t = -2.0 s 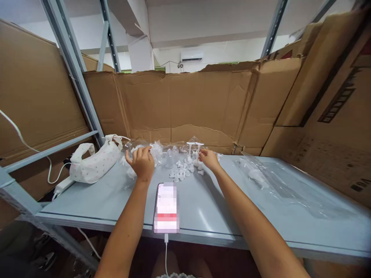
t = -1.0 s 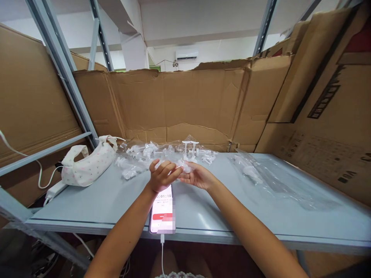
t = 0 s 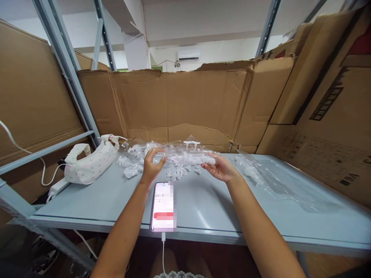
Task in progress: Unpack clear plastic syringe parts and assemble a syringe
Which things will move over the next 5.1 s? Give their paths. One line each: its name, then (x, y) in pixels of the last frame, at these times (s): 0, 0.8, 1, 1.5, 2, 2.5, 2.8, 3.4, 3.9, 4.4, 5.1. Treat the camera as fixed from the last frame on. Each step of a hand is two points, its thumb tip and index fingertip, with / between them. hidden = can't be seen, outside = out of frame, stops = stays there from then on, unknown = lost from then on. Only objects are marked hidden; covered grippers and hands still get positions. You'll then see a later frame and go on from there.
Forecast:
clear plastic bag: (185, 156) (190, 152) (191, 154) (193, 154) (199, 154) (208, 148) (218, 143) (210, 144) (203, 148) (189, 202) (187, 205)
clear plastic syringe with white plunger: (191, 159) (189, 158) (188, 159) (186, 161) (182, 162) (174, 152) (153, 142) (153, 156) (157, 157) (162, 155) (162, 155)
left hand: (166, 156)/(165, 154) (167, 156)/(164, 161) (174, 159)/(174, 159) (178, 167)/(177, 159) (171, 165)/(170, 161) (162, 157)/(162, 153) (147, 152)/(144, 148) (149, 163)/(150, 160) (158, 169)/(152, 166) (166, 153)/(170, 158) (175, 161)/(172, 165)
right hand: (206, 155)/(206, 154) (206, 157)/(201, 151) (200, 158)/(198, 147) (203, 154)/(202, 151) (212, 151)/(213, 151) (221, 147)/(222, 145) (230, 145)/(229, 142) (222, 146)/(220, 143) (212, 150)/(211, 148) (193, 175)/(185, 174) (197, 157)/(198, 164)

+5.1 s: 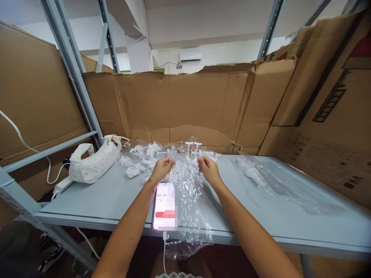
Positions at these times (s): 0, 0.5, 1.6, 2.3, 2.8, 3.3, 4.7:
clear plastic bag: (188, 205) (190, 194) (194, 214) (197, 221) (204, 218) (196, 206) (197, 149)
left hand: (177, 162)/(173, 165) (176, 160)/(177, 166) (179, 161)/(182, 169) (179, 168)/(181, 169) (178, 167)/(174, 174) (180, 165)/(178, 171) (176, 170)/(184, 165)
right hand: (198, 157)/(200, 165) (196, 159)/(199, 164) (191, 162)/(193, 167) (189, 166)/(190, 171) (193, 163)/(194, 168) (198, 158)/(198, 162) (207, 154)/(204, 158)

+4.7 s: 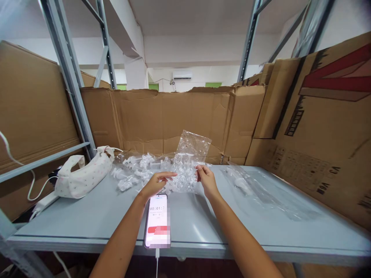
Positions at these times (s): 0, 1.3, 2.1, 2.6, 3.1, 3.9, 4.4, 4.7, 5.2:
clear plastic bag: (189, 161) (178, 158) (175, 153) (209, 147) (226, 162) (262, 193) stops
clear plastic syringe with white plunger: (158, 165) (158, 165) (158, 165) (158, 165) (156, 168) (165, 180) (177, 172) (180, 175) (182, 173)
left hand: (169, 181)/(177, 176) (170, 173)/(164, 164) (169, 172)/(167, 172) (155, 178)/(155, 174) (154, 178)/(151, 172) (166, 168)/(167, 174) (171, 177)/(170, 173) (173, 180)/(171, 183) (169, 179)/(165, 187)
right hand: (198, 165)/(196, 169) (184, 174)/(185, 173) (184, 172)/(188, 174) (220, 159)/(221, 162) unknown

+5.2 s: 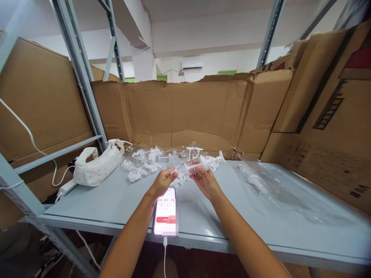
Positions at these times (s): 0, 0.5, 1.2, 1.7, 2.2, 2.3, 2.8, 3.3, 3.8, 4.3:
clear plastic syringe with white plunger: (191, 167) (187, 169) (186, 166) (186, 167) (186, 166) (185, 167) (193, 164) (192, 165) (184, 169) (185, 167)
left hand: (177, 172)/(173, 181) (180, 176)/(175, 178) (174, 168)/(173, 175) (172, 166)/(174, 176) (174, 166)/(173, 175) (173, 165)/(171, 177) (168, 164)/(165, 175) (171, 176)/(173, 171) (179, 173)/(178, 165) (174, 166)/(174, 162)
right hand: (197, 166)/(194, 164) (193, 165)/(195, 167) (192, 167)/(193, 165) (192, 167)/(193, 166) (193, 166)/(194, 166) (192, 167)/(193, 166) (196, 169)/(197, 162) (196, 167)/(197, 163) (198, 162)/(188, 160) (202, 160)/(189, 160)

